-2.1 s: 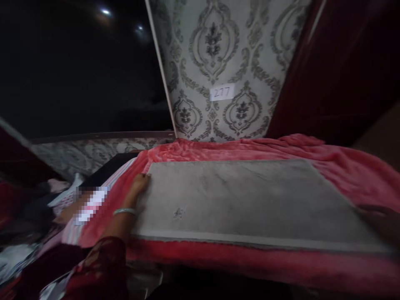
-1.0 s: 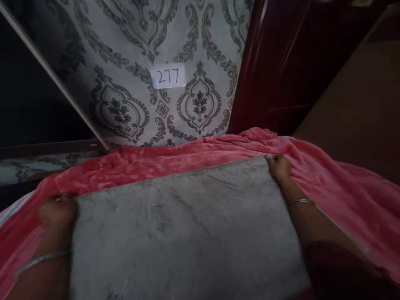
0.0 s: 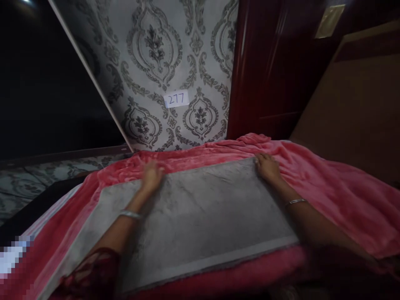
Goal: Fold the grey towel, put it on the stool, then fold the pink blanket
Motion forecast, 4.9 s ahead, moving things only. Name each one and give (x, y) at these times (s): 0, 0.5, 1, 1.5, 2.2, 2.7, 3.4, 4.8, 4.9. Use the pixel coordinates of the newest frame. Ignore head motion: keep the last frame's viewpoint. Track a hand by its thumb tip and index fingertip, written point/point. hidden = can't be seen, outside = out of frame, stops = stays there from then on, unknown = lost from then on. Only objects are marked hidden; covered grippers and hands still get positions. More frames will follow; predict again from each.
left hand: (173, 167)/(171, 161) (251, 174)/(241, 166) (187, 183)/(180, 175) (117, 203)/(110, 199) (187, 188)/(185, 178) (187, 188)/(187, 178) (174, 194)/(177, 184) (156, 192)/(163, 186) (156, 194)/(163, 188)
right hand: (256, 161)/(254, 155) (250, 167)/(249, 162) (249, 167)/(248, 162) (250, 168)/(249, 163) (215, 192)/(211, 180) (234, 294)/(212, 256) (198, 287)/(180, 260) (153, 227)/(148, 209) (151, 249)/(142, 229)

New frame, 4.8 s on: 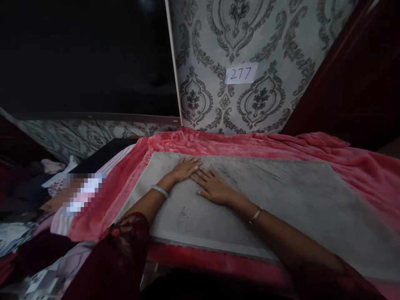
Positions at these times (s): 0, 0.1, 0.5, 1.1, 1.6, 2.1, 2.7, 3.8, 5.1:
left hand: (199, 165)/(203, 162) (198, 167)/(203, 163) (198, 169)/(201, 163) (182, 171)/(182, 161) (155, 190)/(151, 178) (166, 185)/(167, 170) (225, 172)/(223, 159) (284, 178)/(281, 166) (235, 216)/(235, 194)
right hand: (195, 194)/(190, 177) (193, 211)/(185, 192) (193, 214)/(183, 209) (180, 189)/(172, 182) (178, 173)/(178, 164) (187, 180)/(185, 170) (257, 170)/(257, 160) (329, 186)/(337, 177) (297, 215)/(288, 192)

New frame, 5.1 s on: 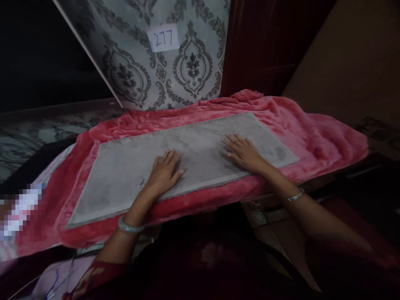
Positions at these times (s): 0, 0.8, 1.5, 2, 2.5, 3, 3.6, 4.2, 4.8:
grey towel: (186, 158) (186, 158) (186, 158) (190, 159) (193, 158) (195, 157) (205, 153) (207, 154) (209, 154)
left hand: (185, 173)/(184, 157) (157, 196)/(154, 179) (82, 215)/(76, 210) (78, 205)/(78, 210) unknown
right hand: (226, 155)/(221, 143) (205, 176)/(195, 162) (198, 185)/(189, 172) (193, 184)/(187, 172) (193, 184)/(187, 172) (194, 174)/(189, 161) (191, 140)/(192, 135) (190, 135)/(184, 124) (198, 134)/(194, 125)

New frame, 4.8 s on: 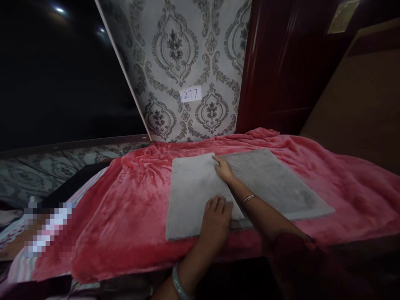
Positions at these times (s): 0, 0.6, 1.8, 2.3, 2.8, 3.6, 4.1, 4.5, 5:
left hand: (224, 213)/(231, 203) (230, 218)/(237, 207) (202, 202)/(199, 186) (198, 179)/(193, 169) (193, 170)/(188, 163) (190, 169)/(190, 160) (195, 172)/(193, 164) (194, 171)/(193, 163) (198, 171)/(198, 163)
right hand: (216, 166)/(212, 157) (216, 168)/(215, 158) (232, 197)/(228, 183) (198, 167)/(199, 158) (200, 167)/(203, 160) (198, 171)/(194, 163) (209, 165)/(211, 157) (221, 181)/(220, 169) (293, 178)/(294, 176)

